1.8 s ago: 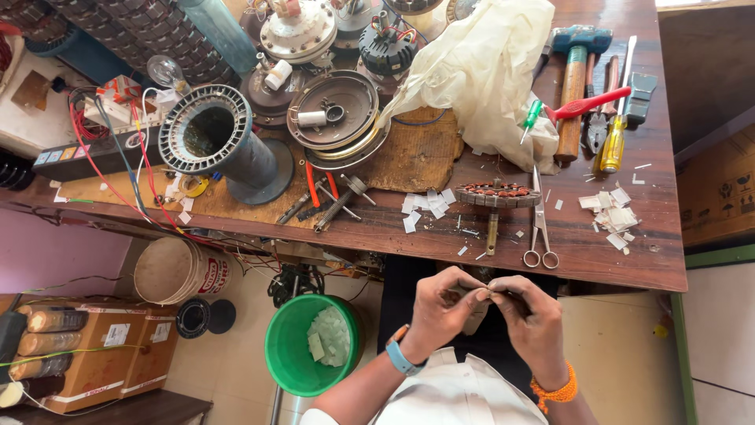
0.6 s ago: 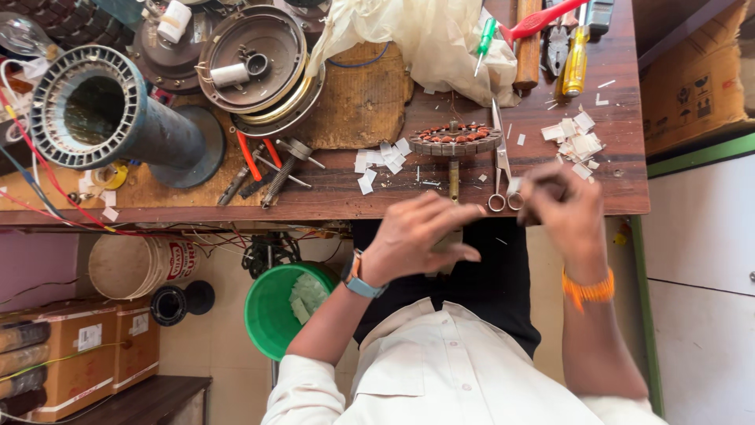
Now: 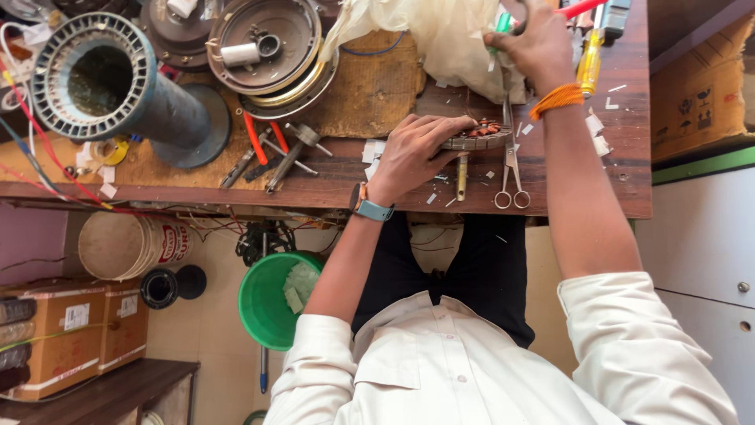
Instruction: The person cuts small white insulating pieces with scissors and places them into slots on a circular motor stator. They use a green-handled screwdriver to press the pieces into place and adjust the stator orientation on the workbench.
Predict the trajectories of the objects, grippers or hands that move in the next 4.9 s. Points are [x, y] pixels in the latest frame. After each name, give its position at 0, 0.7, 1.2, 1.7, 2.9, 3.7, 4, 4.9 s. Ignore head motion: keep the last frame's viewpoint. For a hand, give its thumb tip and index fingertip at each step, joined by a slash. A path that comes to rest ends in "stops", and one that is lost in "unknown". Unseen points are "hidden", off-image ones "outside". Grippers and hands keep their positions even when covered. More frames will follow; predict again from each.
circular motor stator with shaft: [472, 139] [453, 141] [447, 143] [439, 140] [452, 145] [458, 145] [442, 131] [437, 142]
green-handled screwdriver: [501, 28] [559, 129] [506, 131] [494, 137] [545, 154] [516, 194] [530, 86] [508, 63]
left hand: [459, 155]/[470, 119] [461, 156]/[468, 124] [465, 161]/[468, 128] [456, 158]/[458, 125] [450, 168]/[456, 136] [449, 165]/[462, 130] [433, 156]/[446, 116] [429, 164]/[426, 138]
right hand: [480, 27]/outside [584, 137]/[601, 118] [497, 133]/[535, 126] [497, 142]/[514, 129] [538, 157]/[561, 139] [492, 177]/[511, 173] [505, 93]/[524, 79] [443, 160]/[443, 128]

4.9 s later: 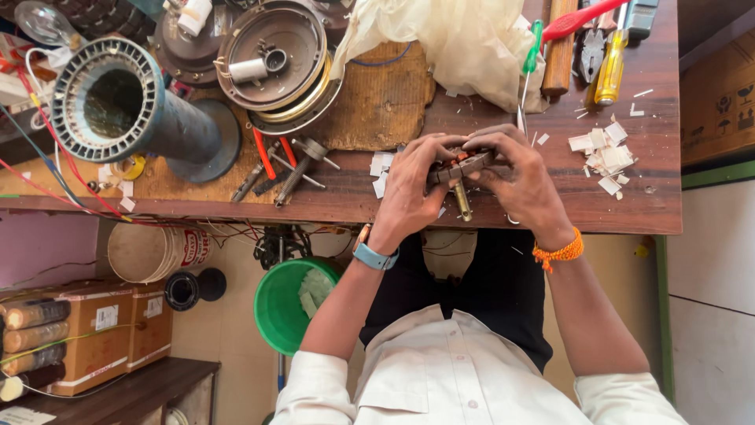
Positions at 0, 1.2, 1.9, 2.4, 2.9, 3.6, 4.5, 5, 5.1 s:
circular motor stator with shaft: [461, 166] [468, 161] [474, 163] [489, 166] [493, 158] [481, 164] [487, 159] stops
steel scissors: [521, 125] [521, 125] [535, 184] [531, 216] stops
small white insulating piece: hidden hidden hidden hidden hidden [495, 182] [503, 160] stops
left hand: [453, 179]/[449, 155] [461, 180]/[461, 150] [473, 180]/[465, 154] [486, 185]/[480, 152] [488, 167]/[498, 133] [481, 175]/[486, 141] [491, 170]/[493, 141] [493, 175]/[495, 135] [489, 175]/[491, 147]
right hand: [467, 176]/[467, 144] [634, 169]/[632, 165] [532, 194]/[570, 139] [562, 171]/[571, 159] [555, 135]/[555, 125] [501, 176]/[503, 179] [509, 158]/[514, 156] stops

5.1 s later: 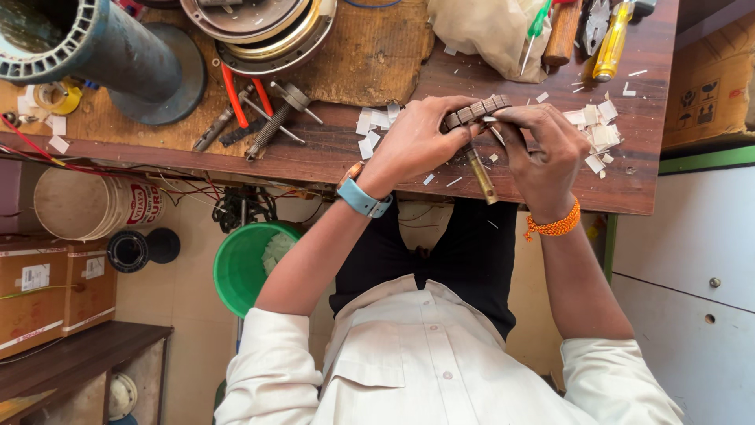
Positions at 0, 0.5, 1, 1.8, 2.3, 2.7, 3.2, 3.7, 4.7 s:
circular motor stator with shaft: [475, 114] [479, 132] [501, 133] [512, 130] [514, 129] [521, 128] [523, 125] [520, 125] [506, 121]
small white insulating piece: [488, 119] [485, 140] [507, 142] [516, 140] [517, 141] [524, 139] [528, 136] hidden hidden
left hand: [474, 130]/[478, 101] [475, 148]/[481, 122] [493, 154]/[496, 128] [508, 151]/[507, 124] [510, 149]/[509, 128] [517, 146]/[506, 135] [516, 144]/[507, 135] [513, 144]/[507, 131] [494, 143]/[506, 113]
right hand: [499, 118]/[503, 112] [492, 151]/[494, 142] [515, 161]/[514, 146] [529, 159]/[522, 142] [535, 159]/[523, 142] [549, 164]/[527, 140] [549, 159]/[533, 139] [534, 155]/[527, 135] [514, 150]/[506, 133]

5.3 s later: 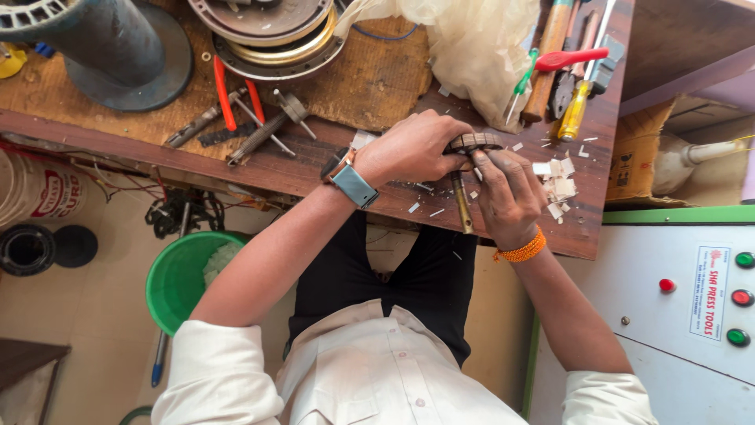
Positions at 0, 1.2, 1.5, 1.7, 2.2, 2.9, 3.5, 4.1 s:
circular motor stator with shaft: [474, 144] [476, 142] [477, 137] [479, 137] [492, 137] [482, 140] [442, 176] [421, 155]
small white insulating piece: hidden hidden hidden hidden hidden hidden [492, 153] [478, 163]
left hand: [462, 164]/[472, 143] [471, 165]/[471, 147] [470, 152]/[463, 142] [469, 150]/[463, 144] [485, 157]/[468, 147] [467, 157]/[473, 138] [422, 180]/[454, 158] [397, 165]/[418, 129]
right hand: [486, 163]/[481, 149] [494, 166]/[495, 157] [498, 162]/[489, 147] [487, 166]/[488, 149] [500, 151]/[497, 145] [485, 164]/[485, 154] [495, 154]/[500, 151] [416, 203]/[423, 188]

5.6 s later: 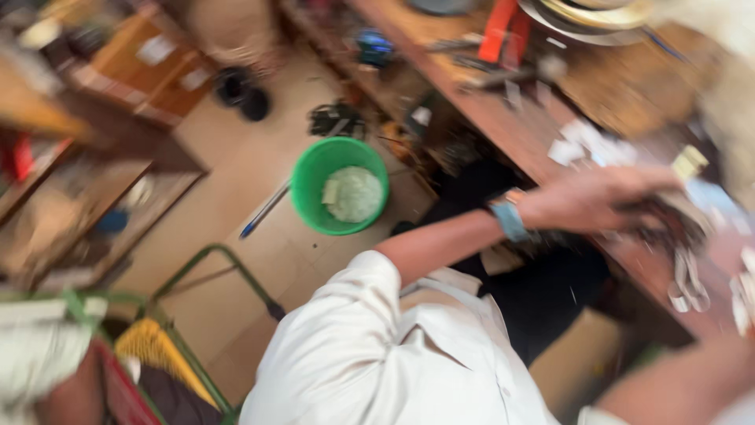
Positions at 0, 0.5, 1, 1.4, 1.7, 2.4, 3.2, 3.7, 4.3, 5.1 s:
circular motor stator with shaft: [669, 220] [638, 222] [638, 225] [640, 231] [637, 222] [636, 221] [632, 222] [633, 225] [622, 212] [630, 233]
left hand: [660, 227]/[694, 184] [623, 236]/[654, 203] [625, 238]/[662, 206] [621, 240]/[662, 216] [621, 223]/[651, 197] [620, 222]/[652, 195] [613, 233]/[655, 205] [626, 234]/[670, 202] [620, 207]/[633, 176] [614, 241]/[658, 219]

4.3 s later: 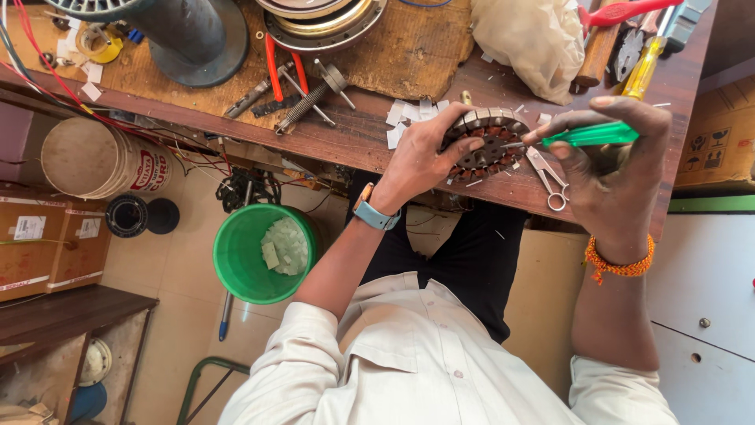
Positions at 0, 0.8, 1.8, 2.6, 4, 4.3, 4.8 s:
circular motor stator with shaft: [485, 144] [497, 161] [495, 163] [489, 166] [509, 166] [506, 156] [501, 171]
green-handled screwdriver: [574, 137] [571, 144] [590, 167] [561, 171] [543, 223] [638, 140] [508, 108]
left hand: [481, 141]/[474, 109] [492, 174]/[508, 138] [481, 175]/[494, 142] [481, 181]/[504, 144] [496, 173]/[511, 149] [501, 165]/[509, 136] [492, 182]/[502, 157]
right hand: [555, 142]/[601, 111] [547, 148]/[593, 119] [573, 167]/[629, 148] [539, 172]/[584, 148] [514, 208]/[570, 182] [588, 143]/[618, 123] [520, 191]/[526, 150]

